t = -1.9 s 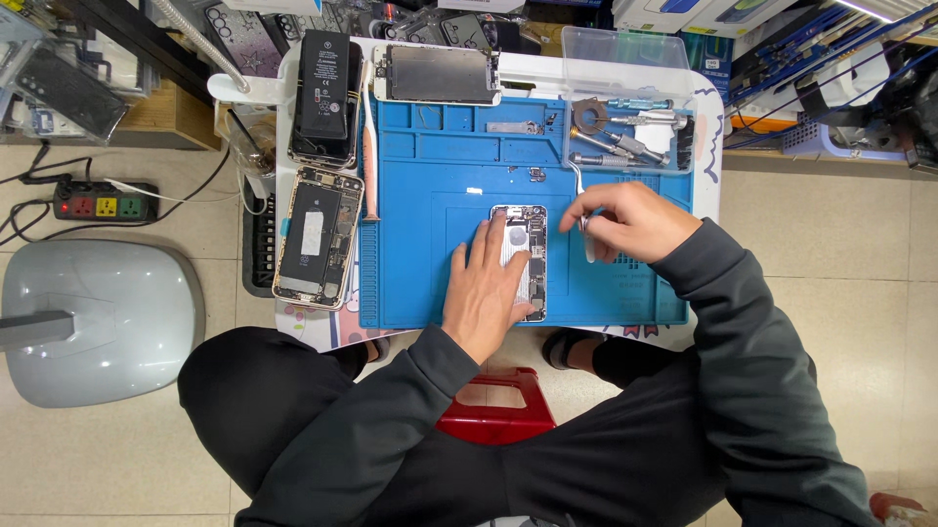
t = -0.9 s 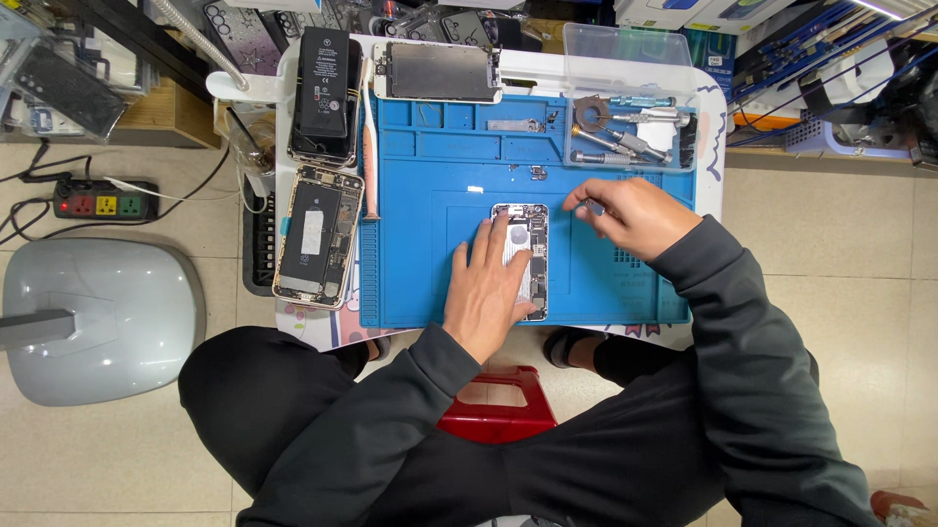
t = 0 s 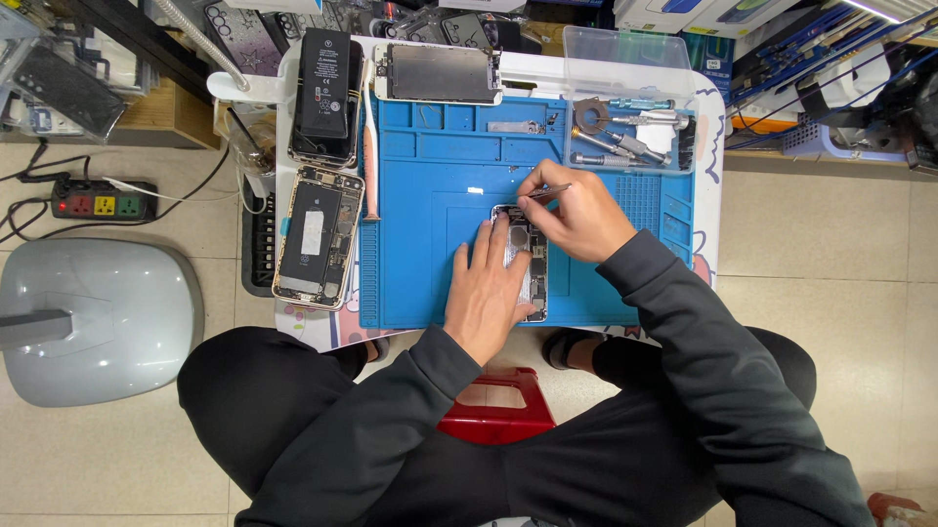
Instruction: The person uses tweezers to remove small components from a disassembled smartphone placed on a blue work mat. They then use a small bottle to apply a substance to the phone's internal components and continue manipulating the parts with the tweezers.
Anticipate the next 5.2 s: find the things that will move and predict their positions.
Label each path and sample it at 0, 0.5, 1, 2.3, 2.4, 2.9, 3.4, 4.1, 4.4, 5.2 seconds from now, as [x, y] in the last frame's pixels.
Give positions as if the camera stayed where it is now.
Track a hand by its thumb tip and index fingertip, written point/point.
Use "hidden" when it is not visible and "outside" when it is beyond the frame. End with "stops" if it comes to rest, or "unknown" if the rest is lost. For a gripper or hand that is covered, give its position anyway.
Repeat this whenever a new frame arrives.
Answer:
curved metal tweezers: [544, 193] [530, 198] [526, 198] [521, 186] [520, 184] [519, 189] [515, 191] [529, 189] [531, 189] [524, 192]

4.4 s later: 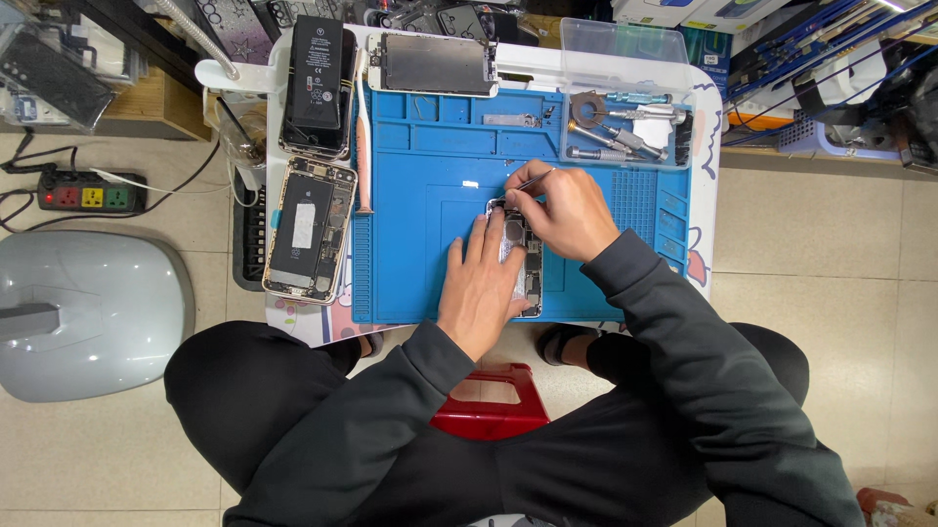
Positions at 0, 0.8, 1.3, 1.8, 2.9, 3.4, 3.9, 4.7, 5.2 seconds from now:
curved metal tweezers: [526, 183] [519, 186] [511, 192] [522, 182] [532, 178] [525, 185] [525, 184] [555, 173] [560, 175]
left hand: [523, 306]/[518, 255] [523, 307]/[517, 254] [522, 305]/[517, 253] [523, 307]/[517, 255] [523, 306]/[518, 254] [523, 305]/[518, 254] [523, 306]/[517, 254] [509, 239]/[506, 225] [493, 207]/[497, 200]
right hand: [515, 193]/[512, 194] [514, 196]/[509, 193] [508, 200]/[505, 194] [511, 190]/[509, 189] [517, 184]/[512, 183] [513, 192]/[511, 193] [514, 192]/[511, 193] [532, 178]/[526, 184] [533, 185]/[525, 189]

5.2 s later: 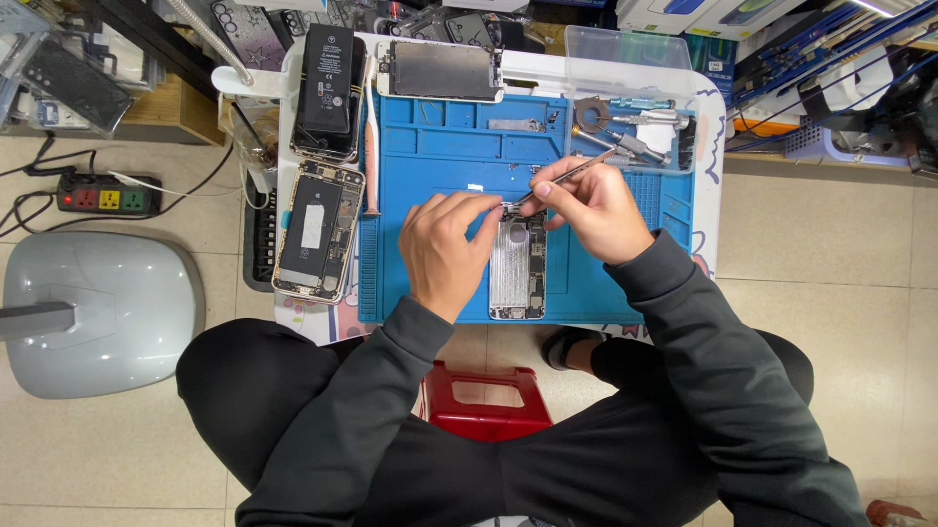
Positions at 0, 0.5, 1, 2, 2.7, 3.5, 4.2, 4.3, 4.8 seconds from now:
curved metal tweezers: [561, 177] [559, 179] [554, 183] [572, 182] [570, 201] [570, 203] stops

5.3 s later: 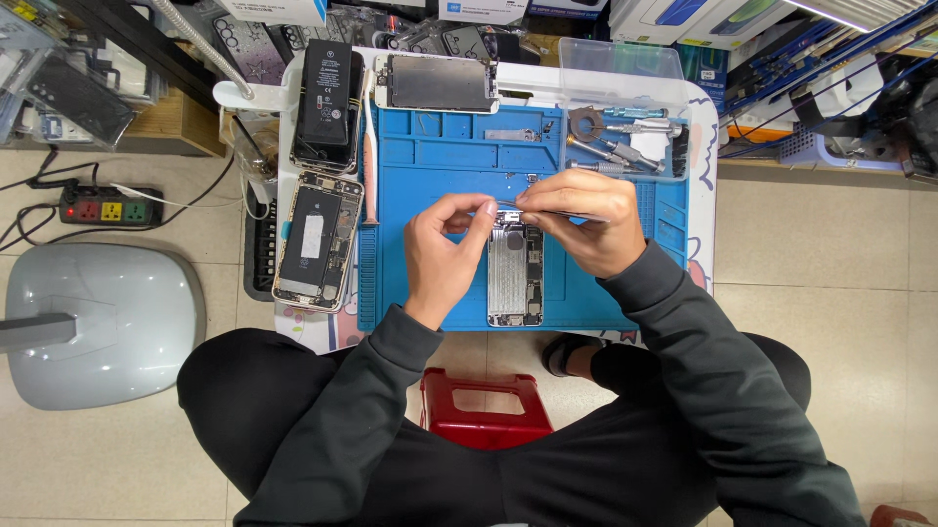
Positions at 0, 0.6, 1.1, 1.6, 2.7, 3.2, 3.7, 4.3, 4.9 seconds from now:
curved metal tweezers: [554, 212] [542, 191] [488, 182] [480, 180] [481, 179] [482, 180] [487, 179] [549, 159] [602, 203]
left hand: [494, 209]/[495, 203] [519, 272]/[512, 250] [508, 292]/[501, 258] [506, 292]/[502, 256] [506, 292]/[502, 252] [506, 292]/[504, 253] [506, 293]/[503, 253] [508, 294]/[509, 252] [513, 298]/[511, 252]
right hand: [515, 206]/[516, 211] [521, 186]/[515, 182] [472, 180]/[459, 172] [469, 178]/[460, 172] [469, 177]/[462, 172] [470, 177]/[463, 171] [467, 177]/[462, 171] [549, 191]/[542, 151] [608, 215]/[606, 213]

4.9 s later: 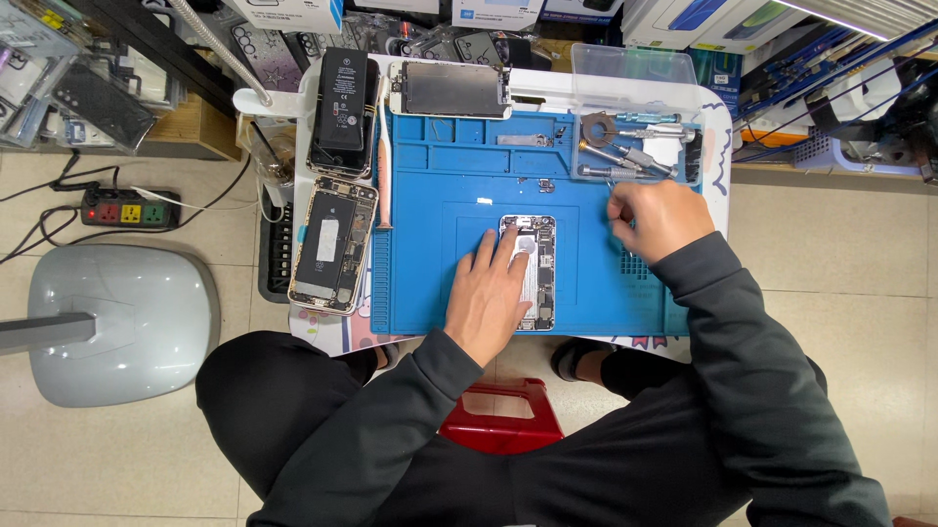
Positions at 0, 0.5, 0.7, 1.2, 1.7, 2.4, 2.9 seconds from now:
silver precision screwdriver: [645, 161] [645, 161] [645, 161] [644, 157] [640, 169] [580, 184] [547, 201]
right hand: [621, 221]/[619, 220] [621, 215]/[632, 217] [647, 162]/[651, 166] [641, 157]/[648, 151] [609, 171]/[617, 161] [559, 189]/[562, 188] [528, 210]/[529, 205]

